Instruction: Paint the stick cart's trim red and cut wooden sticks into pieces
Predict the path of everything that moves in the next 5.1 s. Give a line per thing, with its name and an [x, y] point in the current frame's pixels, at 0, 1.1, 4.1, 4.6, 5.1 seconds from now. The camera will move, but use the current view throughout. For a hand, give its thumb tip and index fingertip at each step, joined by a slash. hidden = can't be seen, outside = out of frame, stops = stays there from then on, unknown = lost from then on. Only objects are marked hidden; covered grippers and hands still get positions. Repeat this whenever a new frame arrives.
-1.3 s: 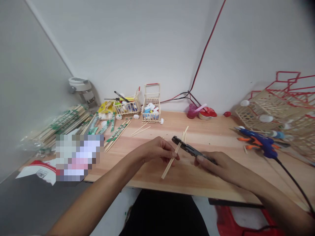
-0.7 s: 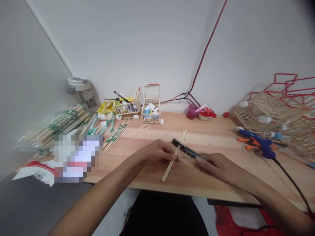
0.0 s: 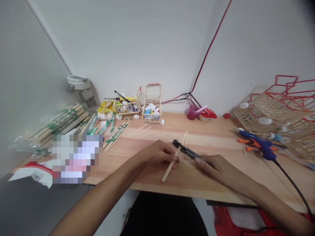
black cutting pliers: [193, 155] [190, 157] [218, 132] [215, 132] [218, 131]
bunch of short wooden sticks: [171, 164] [170, 162] [181, 117] [175, 121] [183, 126]
left hand: [181, 160]/[180, 163] [177, 164]/[173, 167] [186, 116]/[186, 117] [182, 122]/[179, 125] [192, 130]/[191, 131]
right hand: [194, 160]/[199, 172] [188, 160]/[203, 172] [225, 124]/[209, 138] [221, 126]/[208, 138] [217, 125]/[209, 138]

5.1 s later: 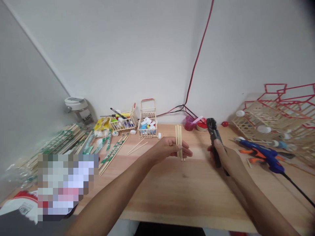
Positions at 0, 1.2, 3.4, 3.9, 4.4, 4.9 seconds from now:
black cutting pliers: [217, 144] hidden [208, 163] stops
bunch of short wooden sticks: [179, 142] [171, 145] [168, 148] [169, 149] [168, 152] [166, 151]
left hand: [188, 147]/[188, 148] [177, 156]/[181, 158] [171, 154]/[175, 157] [171, 156]/[176, 160] [174, 157]/[176, 160] [170, 155]/[173, 158]
right hand: [214, 138]/[209, 151] [170, 147]/[166, 142] unknown

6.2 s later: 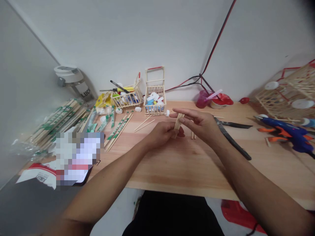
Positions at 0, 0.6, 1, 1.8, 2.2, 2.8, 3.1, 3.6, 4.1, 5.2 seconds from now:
black cutting pliers: [230, 139] [230, 139] [230, 139] [230, 139] [230, 139] [230, 139] [226, 135] [226, 133] [264, 118] [223, 97]
bunch of short wooden sticks: [178, 125] [179, 126] [180, 127] [167, 117] [169, 118] [166, 119] [166, 119] [165, 117] [165, 116] [172, 117]
left hand: [180, 131]/[184, 135] [184, 132]/[186, 138] [188, 133]/[189, 135] [178, 117]/[178, 123] [182, 122]/[181, 128] [175, 118]/[176, 120] [175, 118]/[175, 120] [177, 119]/[175, 121] [175, 115]/[175, 122] [178, 115]/[176, 125]
right hand: [180, 119]/[173, 109] [179, 119]/[175, 116] [181, 116]/[181, 119] [191, 107]/[189, 107] [187, 110]/[185, 111] [210, 120]/[211, 118] [219, 138]/[231, 139] [230, 140]/[233, 140] [244, 127]/[242, 125] [211, 112]/[190, 103]

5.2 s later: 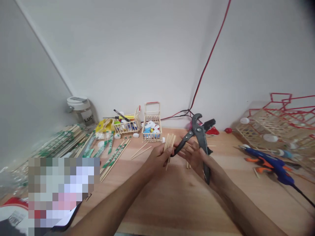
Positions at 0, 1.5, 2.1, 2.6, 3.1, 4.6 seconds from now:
black cutting pliers: [202, 143] [187, 151] [187, 148] stops
bunch of short wooden sticks: [169, 147] [155, 140] [156, 140] [156, 140] [156, 140] [162, 142]
left hand: [174, 146]/[172, 154] [167, 142]/[167, 139] [167, 143]/[167, 137] [168, 143]/[168, 137] [168, 143]/[167, 137] [165, 142]/[169, 138]
right hand: [200, 146]/[183, 136] [186, 155]/[177, 150] [184, 159]/[183, 144] [184, 159]/[183, 145] [184, 159]/[180, 147] [184, 158]/[180, 149]

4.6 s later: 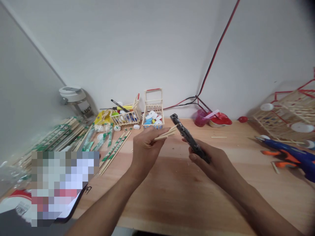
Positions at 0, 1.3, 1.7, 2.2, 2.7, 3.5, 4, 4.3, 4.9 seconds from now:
black cutting pliers: [192, 142] [194, 145] [195, 145] [195, 145] [193, 144] [200, 145] [198, 148] stops
left hand: [166, 135]/[171, 131] [168, 138]/[174, 130] [167, 138]/[174, 131] [168, 139]/[175, 131] [168, 138]/[174, 131] [168, 136]/[170, 131] [169, 136]/[167, 145] [169, 137]/[166, 147] [167, 138]/[174, 133]
right hand: [188, 153]/[184, 143] [187, 154]/[195, 157] [187, 157]/[200, 159] [187, 157]/[203, 161] [187, 156]/[201, 160] [200, 151]/[187, 155] [200, 156]/[189, 159] [197, 155]/[192, 160] [198, 155]/[198, 163]

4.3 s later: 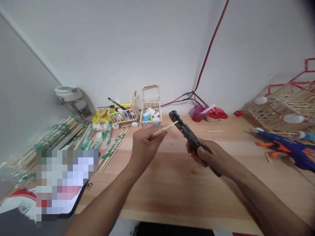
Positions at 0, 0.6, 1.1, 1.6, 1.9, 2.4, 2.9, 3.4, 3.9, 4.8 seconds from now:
bunch of short wooden sticks: [159, 132] [163, 134] [166, 138] [166, 139] [164, 137] [154, 129] [157, 128] [156, 128] [156, 129] [153, 127]
left hand: [166, 132]/[163, 142] [164, 133]/[170, 128] [160, 135]/[170, 128] [164, 135]/[171, 129] [166, 134]/[171, 129] [165, 130]/[167, 127] [168, 131]/[169, 129] [166, 131]/[168, 129] [166, 133]/[167, 129] [166, 131]/[165, 126]
right hand: [193, 148]/[189, 153] [194, 148]/[194, 156] [194, 148]/[194, 157] [191, 151]/[195, 157] [187, 152]/[199, 157] [196, 143]/[194, 153] [193, 147]/[192, 155] [190, 149]/[196, 158] [188, 150]/[197, 156] [193, 145]/[192, 148]

